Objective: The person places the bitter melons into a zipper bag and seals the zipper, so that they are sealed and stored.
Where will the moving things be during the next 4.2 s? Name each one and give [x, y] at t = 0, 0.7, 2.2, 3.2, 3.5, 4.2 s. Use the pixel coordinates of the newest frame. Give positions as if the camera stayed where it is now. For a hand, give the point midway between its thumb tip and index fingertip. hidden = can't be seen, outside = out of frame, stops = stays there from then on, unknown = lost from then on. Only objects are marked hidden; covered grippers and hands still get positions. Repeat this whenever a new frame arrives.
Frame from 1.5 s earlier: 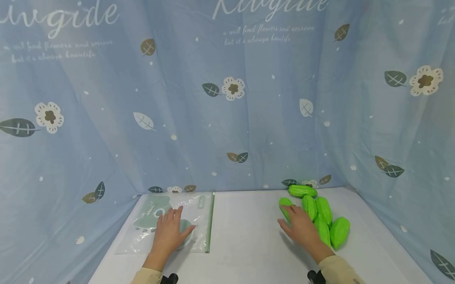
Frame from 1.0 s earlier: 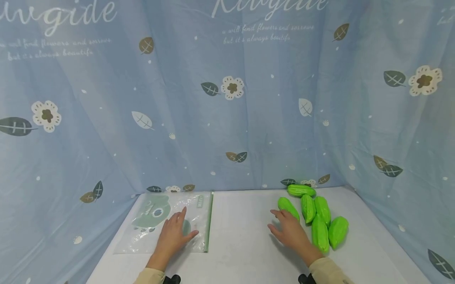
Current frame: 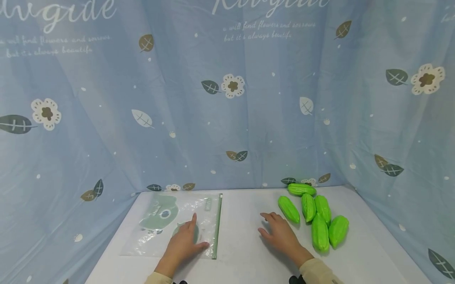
clear zipper bag with green print: [175, 225] [187, 234] [199, 239] stops
left hand: [198, 231] [213, 241] [226, 242] [236, 226] stops
right hand: [258, 225] [251, 227] [241, 236] stops

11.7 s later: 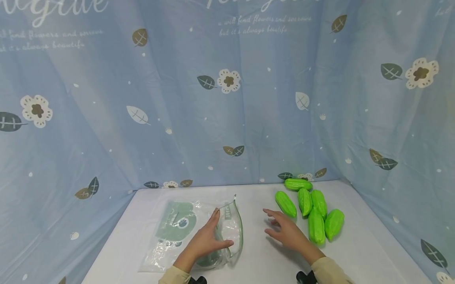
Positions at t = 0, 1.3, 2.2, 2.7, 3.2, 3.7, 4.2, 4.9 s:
green bitter melon: [286, 204] [285, 204] [283, 210] [274, 220] [265, 228] [262, 229] [261, 228] [249, 226]
right hand: [263, 222] [284, 203] [279, 208] [270, 220] [260, 228] [257, 229] [256, 228] [245, 226]

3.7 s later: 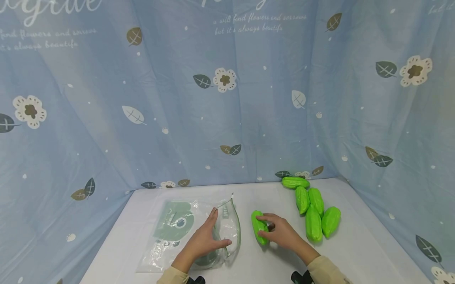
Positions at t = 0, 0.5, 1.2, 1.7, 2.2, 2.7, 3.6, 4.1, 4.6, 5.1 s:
green bitter melon: [259, 227] [258, 227] [247, 225] [239, 226] [234, 226] [231, 225] [226, 226] stops
right hand: [255, 228] [253, 227] [242, 225] [234, 226] [231, 224] [229, 223] [223, 224] [228, 222] [242, 220] [253, 220]

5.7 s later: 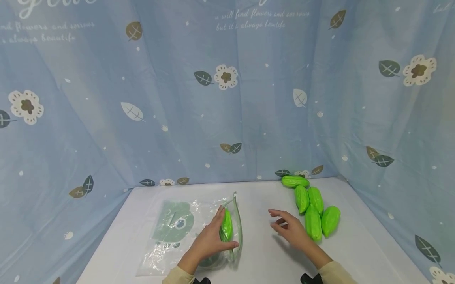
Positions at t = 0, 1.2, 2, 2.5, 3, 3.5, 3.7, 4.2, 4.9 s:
green bitter melon: [313, 223] [313, 223] [312, 223] [309, 224] [298, 225] [281, 225] [274, 225] [264, 226] [263, 225]
right hand: [268, 220] [302, 221] [310, 224] [308, 226] [295, 226] [279, 227] [272, 227] [261, 227] [261, 228]

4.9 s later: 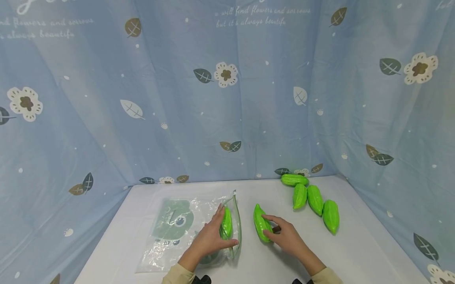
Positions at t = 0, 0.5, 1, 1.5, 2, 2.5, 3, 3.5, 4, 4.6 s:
green bitter melon: [262, 223] [262, 222] [255, 222] [245, 223] [240, 222] [237, 220] [233, 220] [231, 219] [229, 219] [227, 220]
right hand: [260, 226] [260, 225] [253, 225] [243, 225] [237, 223] [235, 220] [233, 220] [230, 221] stops

